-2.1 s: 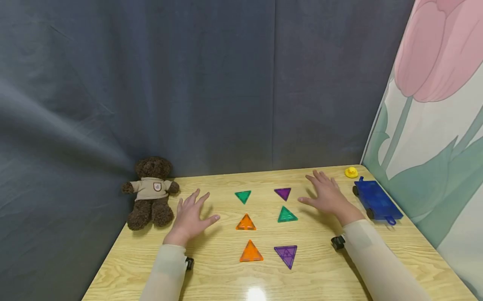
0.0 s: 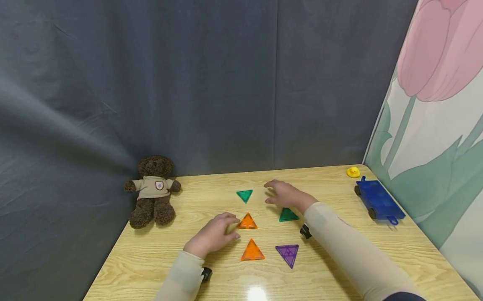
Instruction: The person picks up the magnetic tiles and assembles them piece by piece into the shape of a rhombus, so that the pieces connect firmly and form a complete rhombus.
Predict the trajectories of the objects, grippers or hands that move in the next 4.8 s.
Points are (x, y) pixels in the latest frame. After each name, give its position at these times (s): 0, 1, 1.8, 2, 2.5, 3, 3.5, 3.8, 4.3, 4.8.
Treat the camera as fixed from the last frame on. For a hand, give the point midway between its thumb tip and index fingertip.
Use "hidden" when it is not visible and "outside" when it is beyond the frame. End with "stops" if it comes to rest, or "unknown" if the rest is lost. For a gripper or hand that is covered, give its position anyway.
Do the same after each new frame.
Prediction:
green triangular magnetic tile: (244, 195) (244, 195) (245, 196) (244, 196) (247, 197) (255, 200) stops
orange triangular magnetic tile: (248, 222) (246, 220) (229, 215) (226, 214) (225, 214) (225, 214) (230, 216) stops
left hand: (245, 228) (249, 233) (234, 224) (231, 223) (230, 222) (231, 223) (235, 224) (236, 224) (232, 224) (231, 224)
right hand: (270, 194) (258, 199) (254, 201) (253, 202) (256, 204) (263, 204) (263, 199) stops

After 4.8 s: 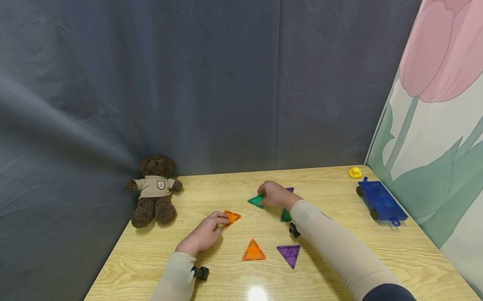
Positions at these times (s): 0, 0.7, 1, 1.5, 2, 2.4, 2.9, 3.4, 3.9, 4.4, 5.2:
green triangular magnetic tile: (258, 201) (258, 200) (258, 199) (257, 201) (256, 200) (254, 201) (252, 202) (251, 205) (248, 206) (248, 205) (247, 202)
orange triangular magnetic tile: (232, 218) (232, 218) (232, 217) (234, 217) (237, 216) (241, 216) (245, 215) (248, 215) (247, 215) (247, 214) (246, 211)
left hand: (232, 224) (232, 225) (233, 225) (235, 225) (238, 225) (241, 224) (245, 224) stops
right hand: (263, 199) (263, 200) (263, 198) (266, 202) (263, 200) (262, 201) (260, 204) (259, 206) stops

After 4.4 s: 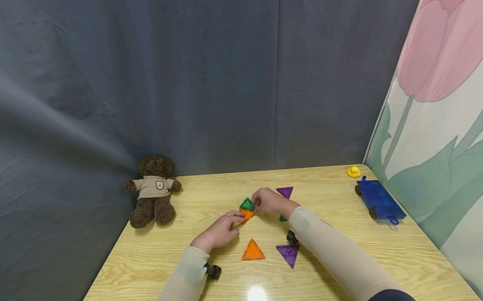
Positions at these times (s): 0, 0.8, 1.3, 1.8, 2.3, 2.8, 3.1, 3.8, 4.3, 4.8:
left hand: (248, 224) (247, 221) (250, 228) (256, 243) (258, 249) (259, 249) (259, 248) (257, 247) (255, 247) (251, 244)

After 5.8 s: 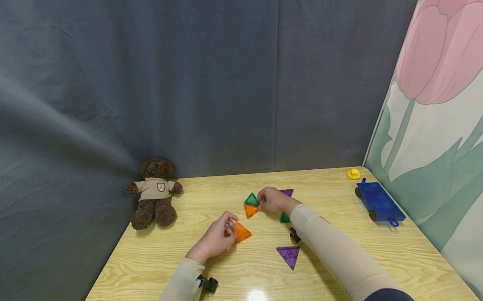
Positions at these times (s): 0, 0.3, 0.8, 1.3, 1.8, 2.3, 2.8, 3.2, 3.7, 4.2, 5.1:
orange triangular magnetic tile: (241, 232) (238, 226) (234, 217) (234, 214) (235, 212) (235, 210) (237, 209) (239, 209) stops
left hand: (243, 228) (241, 222) (237, 214) (238, 213) (239, 212) (239, 210) (242, 210) (245, 211) (246, 210) stops

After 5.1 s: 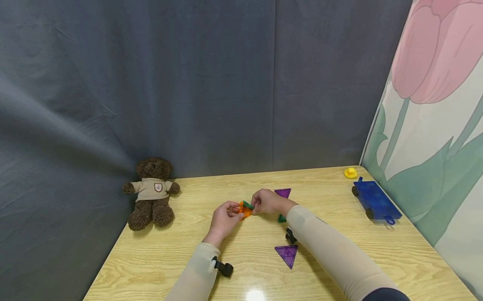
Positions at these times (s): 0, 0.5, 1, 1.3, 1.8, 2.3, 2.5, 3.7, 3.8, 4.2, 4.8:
green triangular magnetic tile: (248, 205) (247, 206) (248, 207) (248, 207) (246, 208) (245, 209) (244, 209) (233, 213) stops
orange triangular magnetic tile: (247, 212) (247, 213) (248, 214) (248, 215) (247, 215) (246, 215) (245, 215) (234, 221) stops
orange triangular magnetic tile: (240, 208) (241, 209) (242, 211) (242, 211) (240, 212) (238, 213) (237, 213) (226, 217) stops
green triangular magnetic tile: (281, 219) (281, 219) (281, 219) (281, 219) (281, 219) (281, 219) (281, 219) (292, 217) (292, 217) (292, 217) (294, 214)
left hand: (247, 210) (247, 211) (248, 211) (248, 211) (247, 211) (246, 213) (244, 213) (233, 218) stops
right hand: (258, 211) (258, 212) (258, 212) (260, 211) (264, 211) (271, 211) (274, 210) (295, 214) (296, 214) (298, 214) (300, 211)

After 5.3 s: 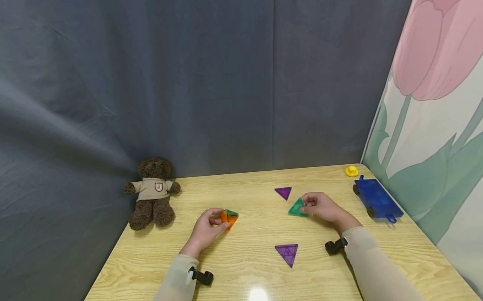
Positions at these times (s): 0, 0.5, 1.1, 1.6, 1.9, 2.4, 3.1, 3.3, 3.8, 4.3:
green triangular magnetic tile: (298, 209) (302, 205) (307, 198) (309, 194) (311, 191) (311, 190) (310, 191) (310, 191) (310, 192) (305, 193)
purple triangular magnetic tile: (288, 253) (288, 253) (288, 253) (288, 253) (288, 253) (288, 253) (290, 253) (289, 252) (284, 244) (279, 238)
left hand: (231, 217) (231, 216) (248, 217) (273, 234) (280, 241) (289, 252) (294, 265) (293, 264) (289, 256) (283, 249)
right hand: (306, 207) (310, 200) (315, 194) (318, 190) (320, 188) (321, 187) (320, 188) (320, 188) (320, 189) (315, 190)

